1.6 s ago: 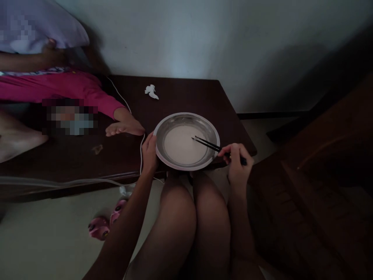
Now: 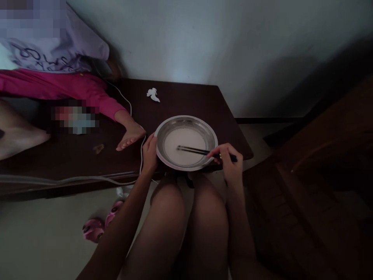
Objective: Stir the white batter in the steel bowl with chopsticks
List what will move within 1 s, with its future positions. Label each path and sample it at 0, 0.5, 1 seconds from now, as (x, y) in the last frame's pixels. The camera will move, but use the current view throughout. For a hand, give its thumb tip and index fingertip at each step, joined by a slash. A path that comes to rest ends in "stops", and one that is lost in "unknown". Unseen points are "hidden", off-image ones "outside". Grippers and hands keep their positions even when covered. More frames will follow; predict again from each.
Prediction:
pair of black chopsticks: (207, 153) (208, 147) (223, 154)
right hand: (222, 146)/(213, 156) (223, 142)/(214, 153) (242, 144)/(228, 153)

